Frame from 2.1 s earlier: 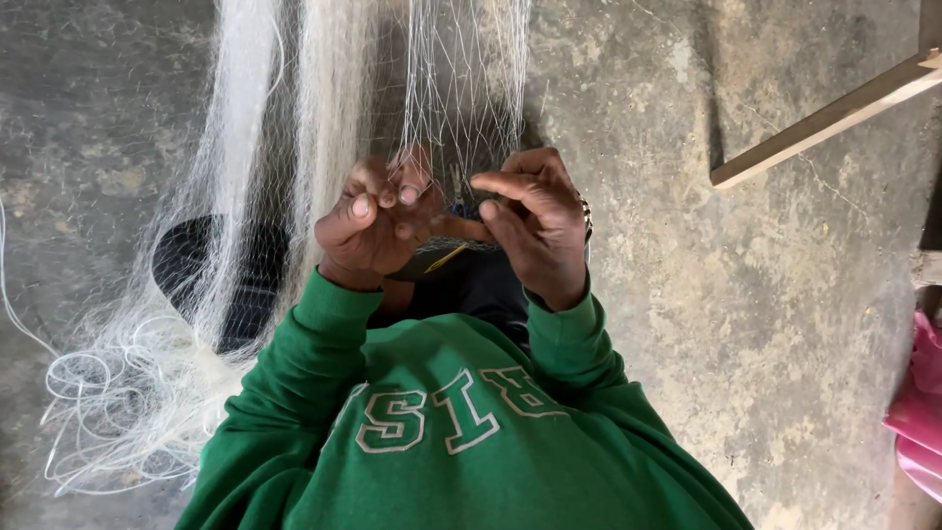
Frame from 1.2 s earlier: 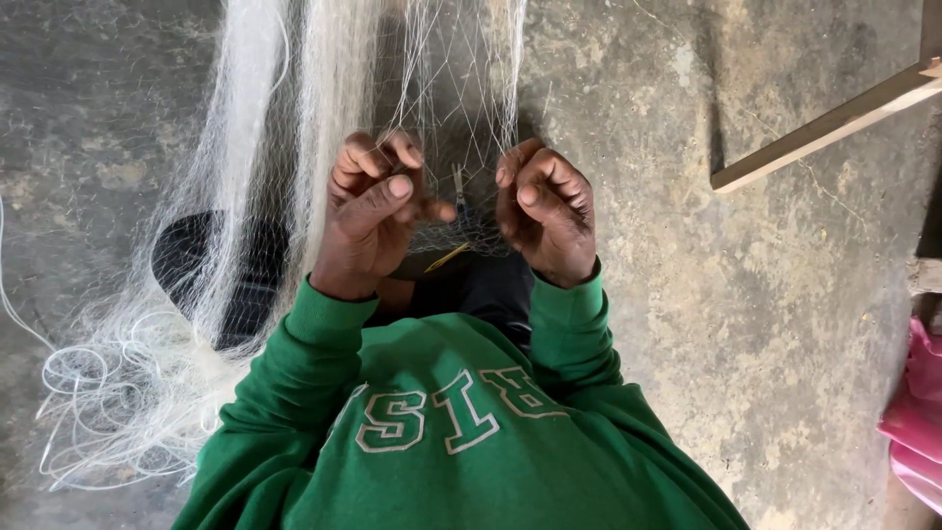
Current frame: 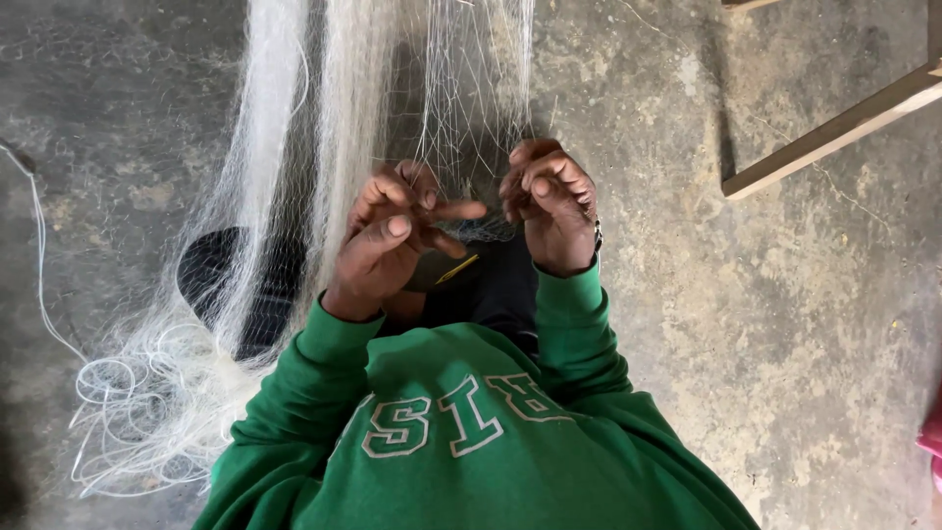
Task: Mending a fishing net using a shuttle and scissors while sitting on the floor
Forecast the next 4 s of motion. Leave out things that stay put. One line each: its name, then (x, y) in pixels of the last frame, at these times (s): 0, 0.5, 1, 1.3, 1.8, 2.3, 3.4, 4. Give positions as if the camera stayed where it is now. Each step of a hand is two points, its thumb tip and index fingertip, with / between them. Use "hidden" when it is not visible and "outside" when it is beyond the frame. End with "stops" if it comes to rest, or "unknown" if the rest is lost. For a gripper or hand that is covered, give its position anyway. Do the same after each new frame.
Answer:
white nylon fishing net: (356, 132) (362, 138) (351, 135) (350, 139) (344, 143) (339, 143) (318, 122) (326, 126)
left hand: (399, 224)/(401, 211) (427, 215)/(402, 208) (446, 212)/(418, 218) (440, 215)/(413, 221) (445, 215)/(410, 226) (443, 220)/(416, 226) (426, 208)/(404, 226) (423, 204)/(393, 219)
right hand: (541, 187)/(527, 187) (632, 179)/(631, 164) (464, 192)/(478, 180) (462, 184)/(466, 183) (450, 198)/(463, 189) (463, 177)/(452, 188) (469, 161)/(458, 169) (502, 168)/(491, 166)

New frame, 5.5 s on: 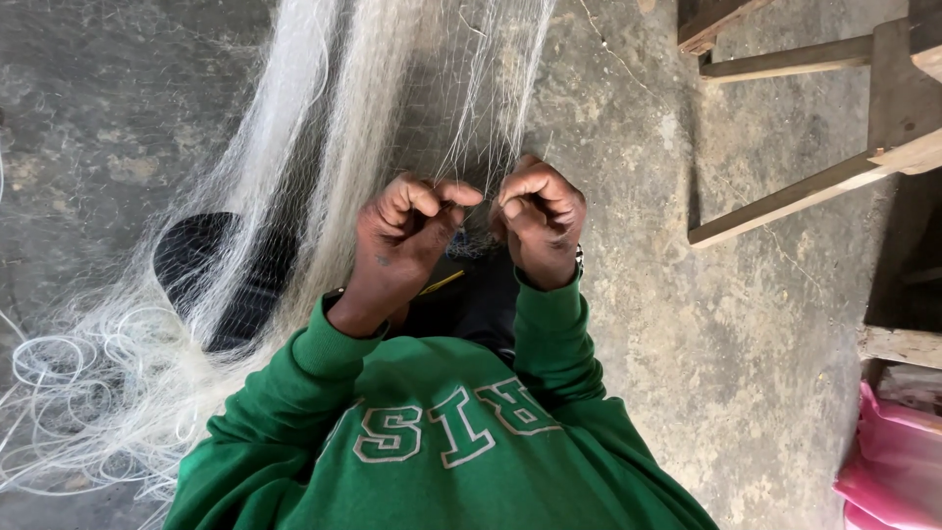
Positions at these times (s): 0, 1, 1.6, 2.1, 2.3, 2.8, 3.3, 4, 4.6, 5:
white nylon fishing net: (365, 132) (383, 152) (371, 139) (365, 142) (360, 143) stops
blue-handled scissors: (458, 236) (458, 236) (483, 242) (519, 258) (510, 269) (497, 269) hidden hidden (425, 173) hidden
left hand: (464, 212)/(428, 230) (453, 206)/(408, 216) (472, 215)/(439, 234) (459, 212)/(425, 210) (457, 216)/(423, 208) (452, 215)/(412, 231) (466, 220)/(432, 241) (467, 220)/(436, 238) (470, 215)/(441, 237) (469, 214)/(442, 230)
right hand: (509, 198)/(505, 203) (468, 235)/(467, 235) (472, 232)/(473, 220) (529, 314)/(510, 273) (518, 324)/(507, 282) (500, 314)/(505, 276) (496, 255)/(516, 233) (493, 242)/(522, 220) (502, 237)/(523, 216) (505, 228)/(522, 213)

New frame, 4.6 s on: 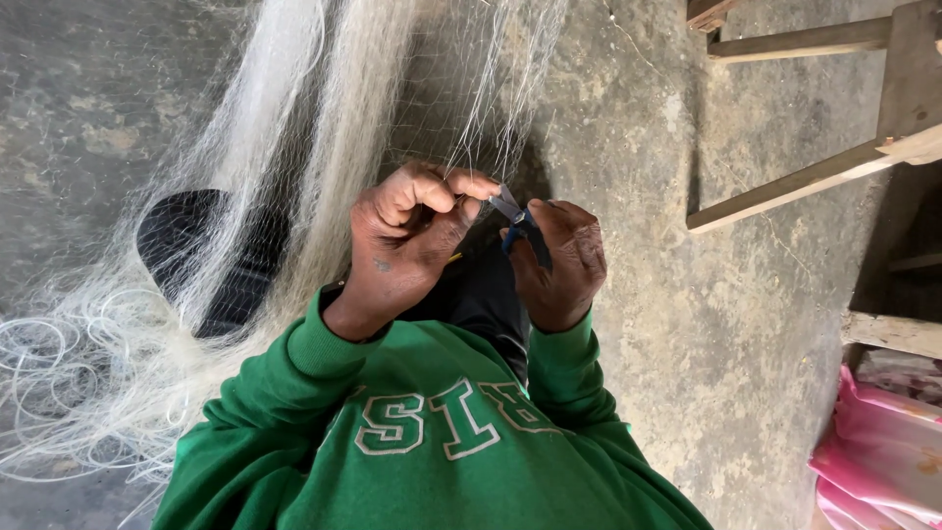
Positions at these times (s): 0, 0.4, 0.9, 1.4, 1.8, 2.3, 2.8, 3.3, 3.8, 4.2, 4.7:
white nylon fishing net: (358, 125) (359, 123) (360, 123) (363, 124) (360, 121) (327, 106) (320, 98) (326, 99) (332, 96) (333, 92) (310, 97)
blue-handled scissors: (520, 222) (521, 217) (514, 219) (512, 222) (560, 228) (528, 237) (502, 233) (507, 230) (501, 229) (504, 229) (524, 202)
left hand: (481, 206)/(450, 229) (479, 205)/(450, 222) (484, 203)/(453, 226) (485, 207)/(453, 233) (481, 197)/(456, 218) (437, 197)/(429, 201) (429, 192)/(421, 202) (427, 187)/(415, 200) (412, 184)/(402, 200) (417, 185)/(405, 199) (421, 197)/(419, 221)
right hand: (509, 226)/(532, 205) (513, 217)/(532, 201) (499, 232)/(534, 207) (497, 230)/(523, 213) (517, 246)/(558, 216) (489, 282)/(525, 217) (479, 262)/(511, 215) (483, 262)/(517, 212) (484, 261)/(513, 214) (485, 261)/(512, 214) (529, 207)/(548, 186)

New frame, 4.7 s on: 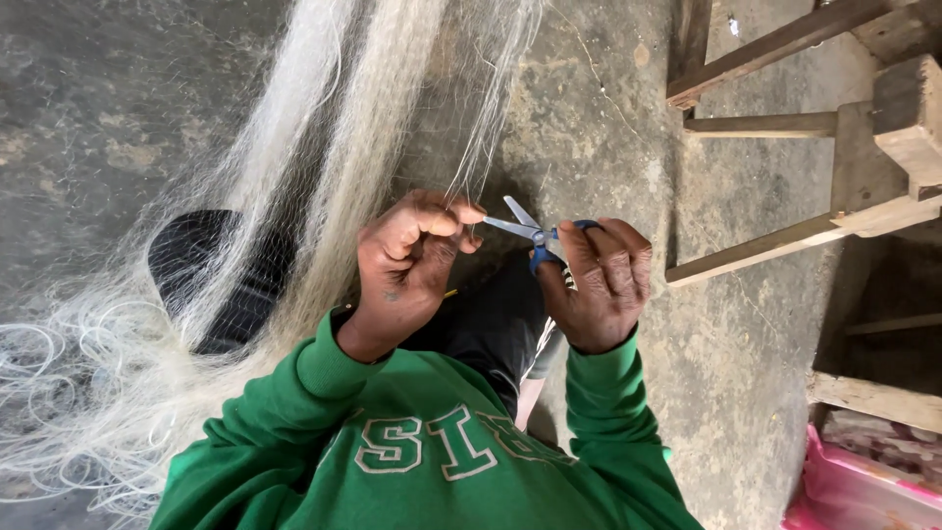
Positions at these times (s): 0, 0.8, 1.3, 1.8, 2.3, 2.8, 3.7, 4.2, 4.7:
left hand: (456, 226)/(452, 246) (462, 227)/(460, 252) (464, 228)/(462, 258) (466, 230)/(466, 257) (475, 237)/(473, 264) (479, 240)/(462, 260) (484, 255)/(465, 267) (480, 259)/(467, 280) (476, 251)/(468, 273)
right hand: (545, 243)/(563, 225) (565, 248)/(566, 228) (555, 254)/(566, 236) (562, 255)/(567, 236) (550, 246)/(555, 227) (554, 238)/(557, 217) (561, 244)/(562, 223) (556, 238)/(546, 221) (554, 232)/(543, 219)

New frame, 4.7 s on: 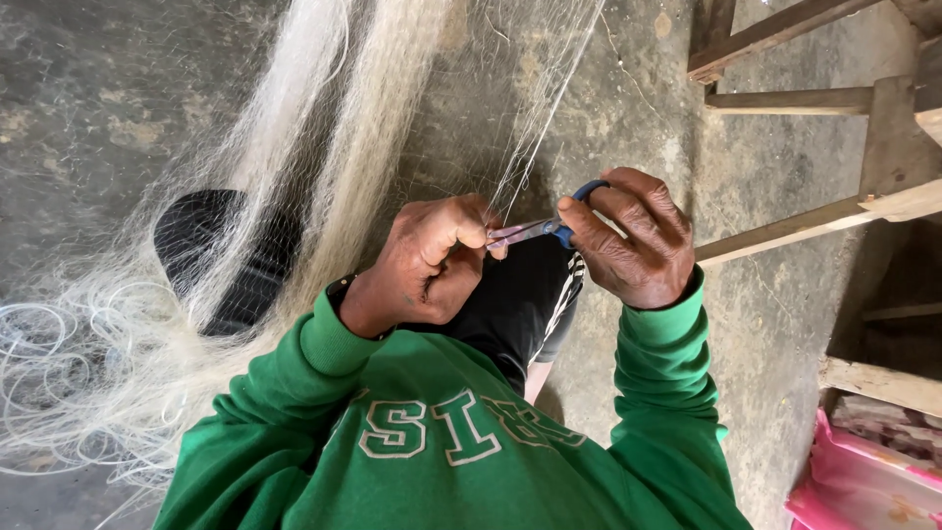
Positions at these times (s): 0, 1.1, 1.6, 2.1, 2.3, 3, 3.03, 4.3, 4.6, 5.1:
white nylon fishing net: (375, 127) (411, 81) (421, 76) (447, 85) (453, 96) (465, 105) (465, 105) (464, 173) (448, 137) (425, 111)
blue-handled scissors: (552, 227) hidden hidden hidden hidden hidden hidden (516, 223) stops
yellow netting shuttle: hidden (470, 288) (470, 288) (470, 288) (470, 288) (470, 288) (470, 288) (470, 288) (507, 280) (572, 268)
left hand: (484, 239)/(475, 262) (501, 213)/(472, 210) (513, 220)/(488, 222) (520, 220)/(493, 223) (512, 204)/(483, 210) (495, 181)/(465, 186) (498, 184)/(467, 188) (403, 165)/(360, 193) (489, 206)/(443, 238) (462, 199)/(433, 222)
right hand: (567, 218)/(556, 204) (490, 213)/(494, 212) (492, 190)/(508, 168) (569, 214)/(566, 215) (636, 239)/(629, 247) (633, 242)/(626, 252) (632, 242)/(626, 252) (561, 236)/(572, 244) (432, 250)/(428, 239) (452, 251)/(455, 240)

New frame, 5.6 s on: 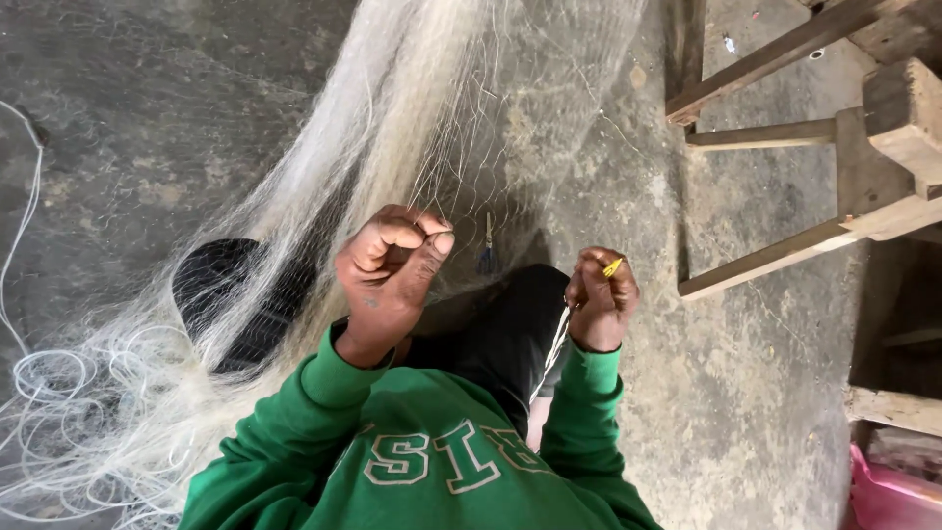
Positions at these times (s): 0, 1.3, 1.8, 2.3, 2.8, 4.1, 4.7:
white nylon fishing net: (397, 147) (399, 155) (402, 157) (390, 151) (377, 155) (379, 150) (387, 156)
yellow netting shuttle: (609, 271) (533, 265) (588, 219) (515, 265) (481, 234) (475, 229) (556, 233)
left hand: (452, 241)/(422, 260) (452, 244)/(422, 254) (442, 242)/(416, 251) (444, 242)/(426, 242) (450, 253)/(433, 241) (444, 234)/(418, 237) (444, 236)/(421, 242)
right hand: (589, 259)/(588, 255) (497, 262)/(486, 249) (576, 198)/(567, 202) (481, 259)/(483, 265) (471, 230)/(460, 244) (462, 231)/(452, 237) (603, 237)/(581, 224)

